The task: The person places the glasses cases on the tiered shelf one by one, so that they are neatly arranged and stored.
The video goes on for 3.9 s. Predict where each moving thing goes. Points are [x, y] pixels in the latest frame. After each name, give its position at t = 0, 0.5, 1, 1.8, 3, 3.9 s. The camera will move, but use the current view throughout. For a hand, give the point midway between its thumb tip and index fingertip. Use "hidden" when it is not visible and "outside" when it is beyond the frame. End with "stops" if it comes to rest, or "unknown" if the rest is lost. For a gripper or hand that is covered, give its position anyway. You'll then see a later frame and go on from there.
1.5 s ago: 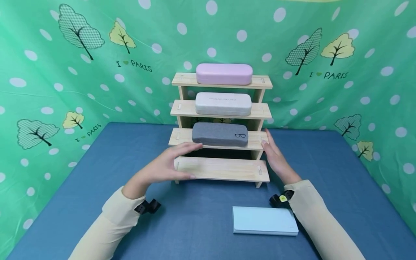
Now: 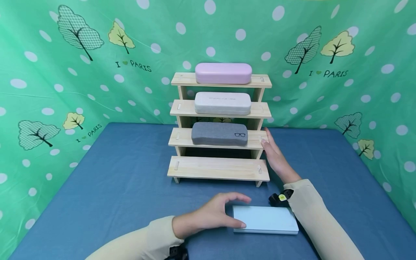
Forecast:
light blue glasses case: [265, 220] [265, 219] [265, 220] [265, 220] [256, 219] [232, 185]
left hand: [247, 214] [251, 218] [249, 222] [247, 222] [237, 216] [213, 186]

